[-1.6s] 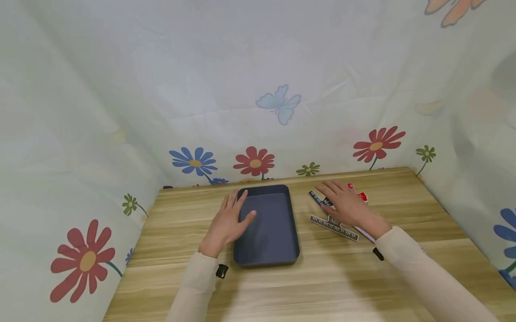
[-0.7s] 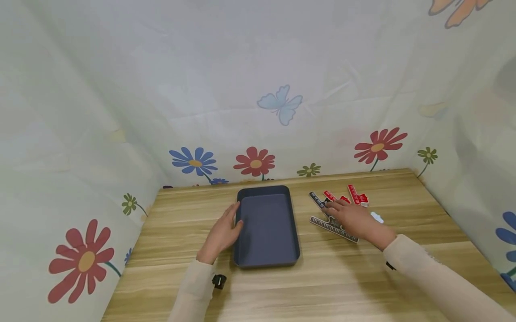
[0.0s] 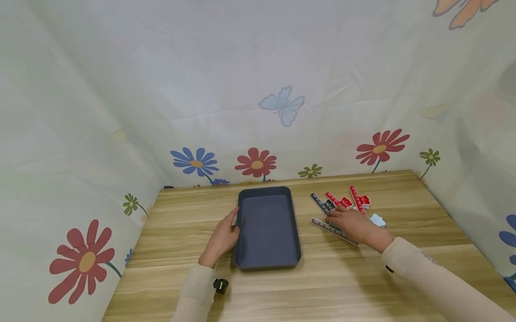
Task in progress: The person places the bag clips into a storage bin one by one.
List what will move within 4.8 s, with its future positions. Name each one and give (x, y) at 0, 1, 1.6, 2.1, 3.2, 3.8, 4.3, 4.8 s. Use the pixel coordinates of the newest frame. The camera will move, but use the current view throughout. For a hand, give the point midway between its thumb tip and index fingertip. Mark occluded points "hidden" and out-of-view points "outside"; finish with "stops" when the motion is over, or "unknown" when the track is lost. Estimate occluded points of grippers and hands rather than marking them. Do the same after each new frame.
white-edged grey bag clip: (333, 230) (330, 228) (326, 218) (312, 211) (284, 200) (266, 203) (256, 207) (252, 216)
right hand: (326, 220) (323, 221) (321, 215) (307, 207) (281, 196) (265, 200) (256, 204) (250, 209)

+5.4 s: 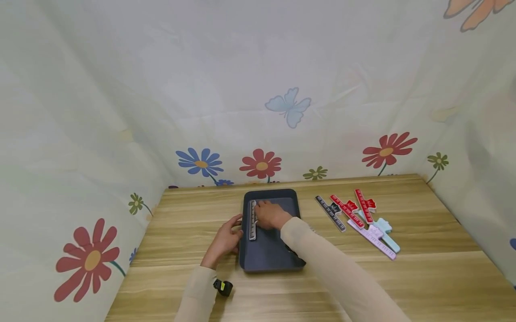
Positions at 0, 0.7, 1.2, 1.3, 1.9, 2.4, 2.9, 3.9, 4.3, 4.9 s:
right hand: (251, 213) (248, 213) (251, 216) (254, 216) (263, 213) (289, 209) (312, 207) (331, 207) (326, 206) (324, 207)

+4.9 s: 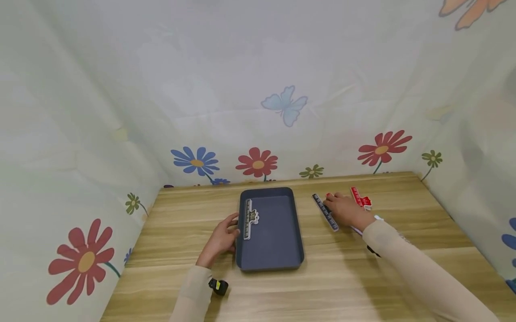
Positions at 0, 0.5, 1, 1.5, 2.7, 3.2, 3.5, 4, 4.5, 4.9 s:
black bag clip: (326, 211) (321, 213) (319, 214) (312, 210) (278, 203) (269, 200) (265, 203) (265, 210) (258, 218) (259, 218)
right hand: (320, 206) (317, 208) (316, 210) (309, 207) (276, 199) (268, 197) (263, 199) (262, 206) (257, 212) (256, 211)

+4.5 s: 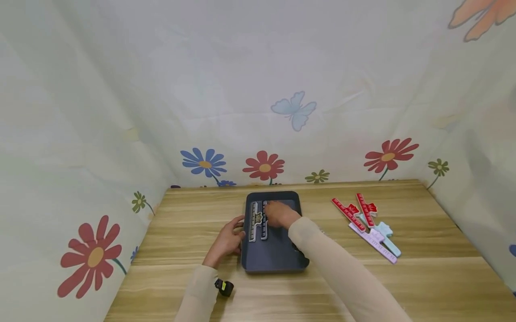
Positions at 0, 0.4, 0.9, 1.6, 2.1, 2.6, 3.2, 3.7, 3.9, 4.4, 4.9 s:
right hand: (262, 214) (262, 213) (265, 213) (281, 200) (305, 200) (329, 202) (351, 211) (362, 222) (365, 224) stops

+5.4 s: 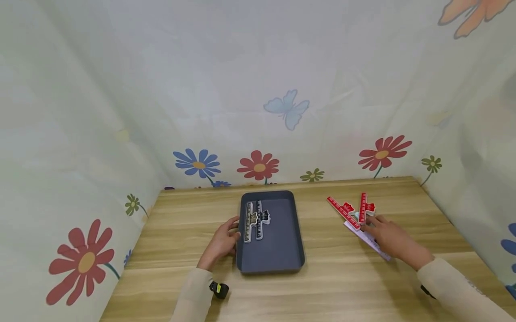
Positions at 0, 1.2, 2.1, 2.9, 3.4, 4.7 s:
lilac bag clip: (367, 240) (358, 240) (342, 220) (325, 210) (307, 208) (277, 218)
right hand: (359, 231) (352, 233) (338, 219) (321, 208) (305, 205) (275, 214)

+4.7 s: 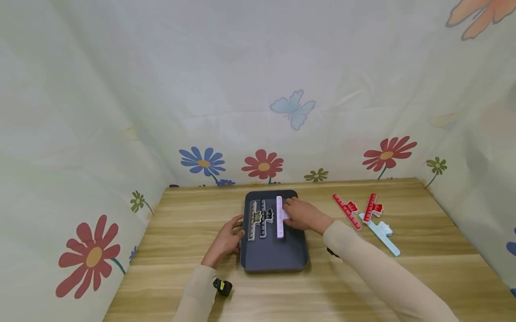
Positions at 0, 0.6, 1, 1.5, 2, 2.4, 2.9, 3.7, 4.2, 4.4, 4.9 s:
right hand: (279, 213) (276, 214) (274, 215) (273, 215) (274, 212) (283, 207) (303, 201) (333, 201) (342, 204) stops

